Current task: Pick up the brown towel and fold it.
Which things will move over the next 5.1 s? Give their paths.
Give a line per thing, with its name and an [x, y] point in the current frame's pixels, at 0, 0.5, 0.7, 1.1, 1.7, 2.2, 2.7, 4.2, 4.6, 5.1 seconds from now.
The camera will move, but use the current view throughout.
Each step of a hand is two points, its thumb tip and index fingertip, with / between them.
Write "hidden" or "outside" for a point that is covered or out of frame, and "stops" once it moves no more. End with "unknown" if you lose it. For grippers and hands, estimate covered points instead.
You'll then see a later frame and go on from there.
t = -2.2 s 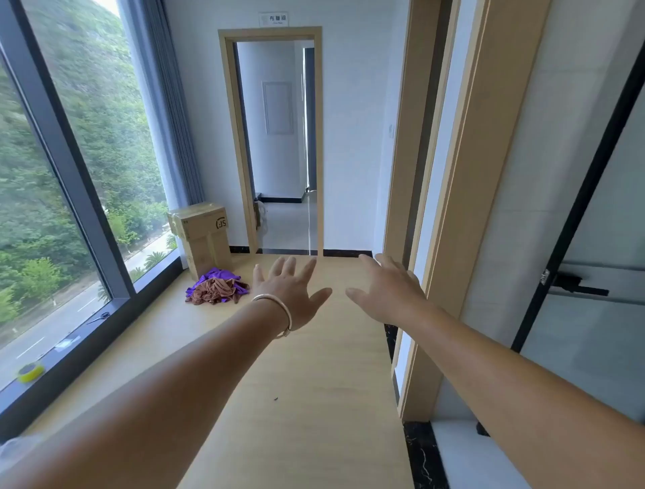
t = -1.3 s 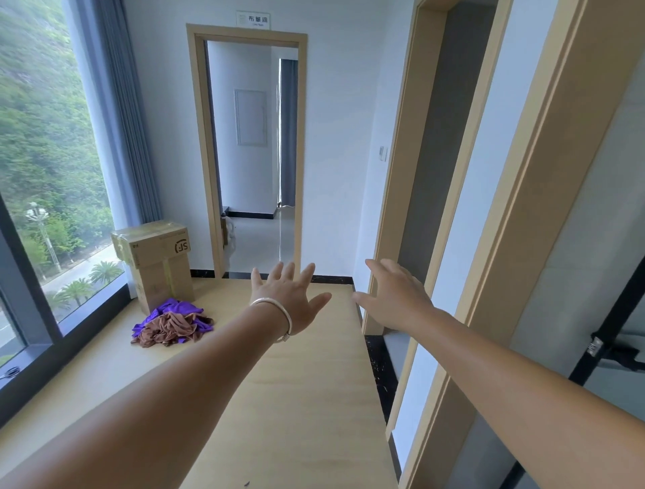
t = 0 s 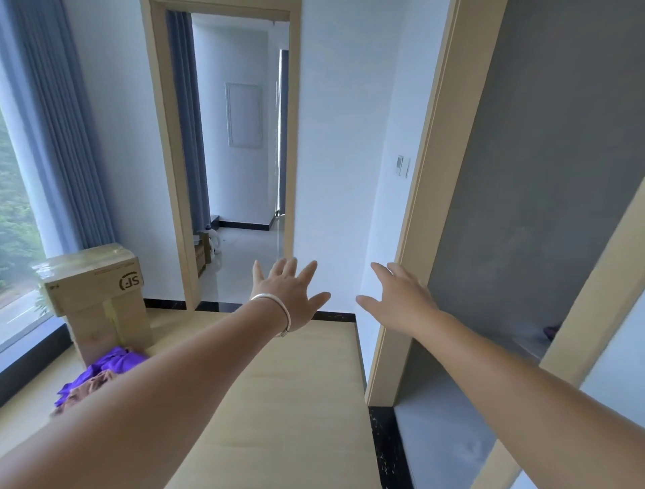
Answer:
brown towel: [86, 390] [86, 390] [86, 390] [86, 390] [86, 390] [86, 390] [86, 390] [86, 390] [86, 390] [107, 395]
left hand: [326, 289]/[314, 257] [319, 248]/[312, 228] [321, 237]/[314, 220] [331, 209]/[324, 196] [322, 194]/[317, 184] [285, 192]/[278, 184] [222, 195]/[209, 188] [137, 330]/[125, 342] [158, 366]/[149, 378] [136, 384]/[130, 385]
right hand: [359, 292]/[376, 260] [344, 247]/[357, 228] [341, 235]/[351, 218] [349, 210]/[355, 196] [339, 196]/[345, 187] [298, 193]/[301, 185] [235, 190]/[232, 182] [137, 320]/[122, 324] [149, 355]/[136, 360] [139, 372]/[135, 376]

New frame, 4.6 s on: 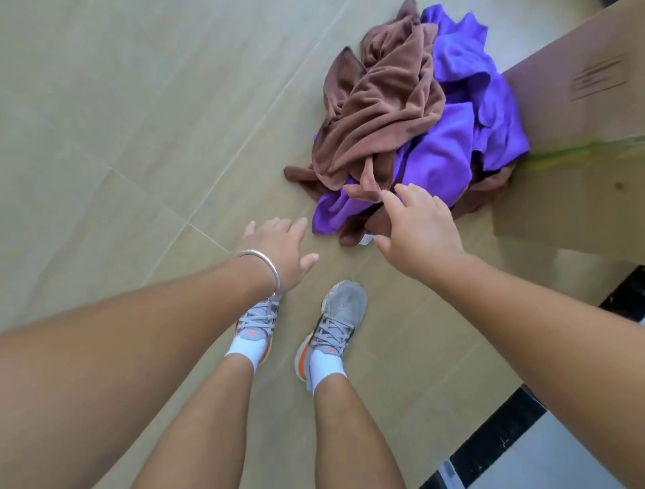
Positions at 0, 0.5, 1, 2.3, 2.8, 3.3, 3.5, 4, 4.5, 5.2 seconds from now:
brown towel: [375, 116] [382, 115] [370, 76] [130, 125] [130, 125] [130, 125] [144, 123] [126, 210] [26, 385] hidden
left hand: [315, 250]/[302, 214] [354, 179]/[366, 166] outside outside [158, 339]/[153, 312] [189, 191]/[171, 161] [182, 169]/[171, 144] [159, 288]/[172, 278] [13, 461]/[44, 428] unknown
right hand: [375, 234]/[386, 192] [385, 192]/[386, 182] [441, 58]/[446, 42] [45, 43]/outside [252, 226]/[219, 189] [263, 142]/[237, 115] [256, 116]/[230, 99] [254, 201]/[243, 200] [150, 287]/[173, 279] unknown

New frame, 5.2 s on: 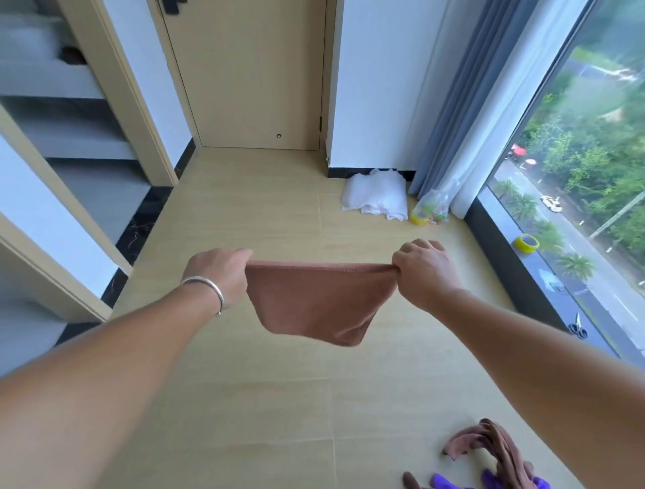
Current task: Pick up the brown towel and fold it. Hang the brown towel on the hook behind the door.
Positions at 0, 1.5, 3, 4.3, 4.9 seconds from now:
brown towel: [321, 299] [303, 446] [303, 404] [259, 159] outside
left hand: [227, 266]/[244, 262] [264, 391]/[265, 382] [267, 446]/[271, 433] outside unknown
right hand: [405, 268]/[398, 272] [349, 394]/[349, 386] [333, 451]/[333, 438] outside/[393, 13] unknown

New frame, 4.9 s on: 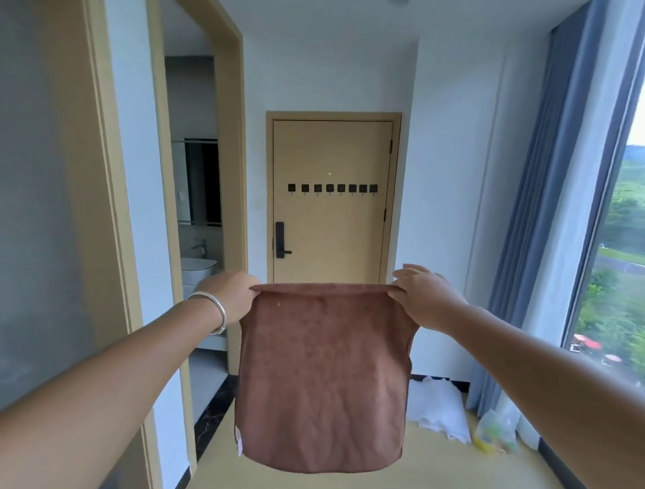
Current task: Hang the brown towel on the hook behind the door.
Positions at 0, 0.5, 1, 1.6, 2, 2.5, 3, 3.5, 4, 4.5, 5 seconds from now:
brown towel: [324, 375] [319, 304] [336, 259] [303, 243] [290, 231] [295, 229] [303, 220] [292, 218] [282, 208] [284, 203] [287, 199]
left hand: [253, 280]/[246, 302] [262, 255]/[257, 270] [285, 232]/[282, 243] [271, 223]/[268, 231] [260, 220]/[258, 227] [270, 215]/[268, 221] [278, 212]/[277, 217] [275, 210]/[274, 215] [267, 203]/[267, 207] [271, 197]/[272, 198] [280, 193]/[283, 192]
right hand: [390, 285]/[388, 288] [360, 257]/[359, 257] [362, 235]/[360, 236] [331, 223]/[331, 224] [315, 219]/[316, 221] [316, 215]/[317, 216] [319, 213]/[320, 215] [309, 210]/[311, 213] [300, 203]/[302, 206] [300, 194]/[299, 197] [300, 191]/[294, 191]

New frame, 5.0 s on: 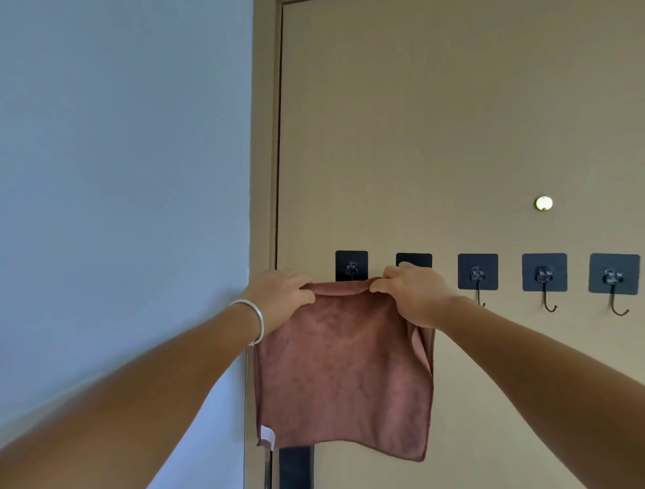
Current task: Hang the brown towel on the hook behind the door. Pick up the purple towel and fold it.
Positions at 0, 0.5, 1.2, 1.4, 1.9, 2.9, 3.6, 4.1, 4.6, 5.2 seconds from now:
brown towel: [345, 371] [342, 357] [325, 383] [325, 383] [325, 383] hidden hidden hidden hidden hidden
left hand: [301, 295]/[313, 289] [316, 307]/[338, 284] [331, 284]/[344, 273] [383, 291]/[397, 283] outside unknown
right hand: [396, 285]/[367, 283] [378, 309]/[370, 295] [386, 325]/[379, 315] [444, 337]/[437, 326] outside unknown

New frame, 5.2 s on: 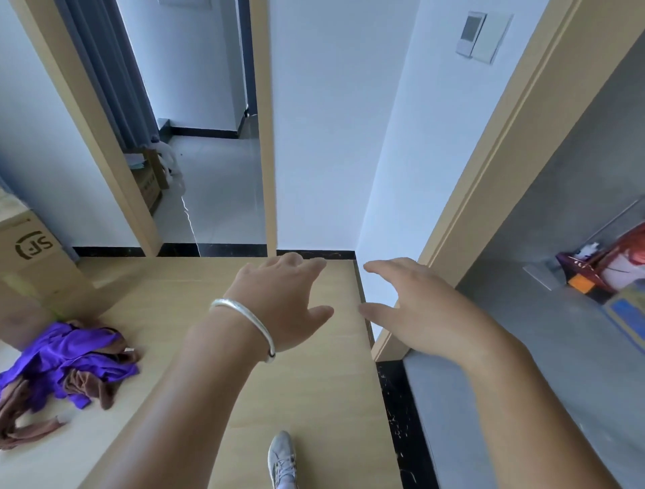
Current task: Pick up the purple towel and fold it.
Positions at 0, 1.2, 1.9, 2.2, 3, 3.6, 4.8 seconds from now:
purple towel: [63, 350] [63, 350] [63, 350] [63, 350] [63, 350] [63, 350] [5, 358]
left hand: [335, 297]/[326, 253] [256, 122]/[237, 103] [135, 146]/[102, 134] [68, 165]/[28, 159] outside [8, 322]/outside outside
right hand: [359, 299]/[361, 256] [274, 127]/[269, 109] [148, 130]/[125, 115] [81, 142]/[54, 131] outside [7, 304]/outside outside

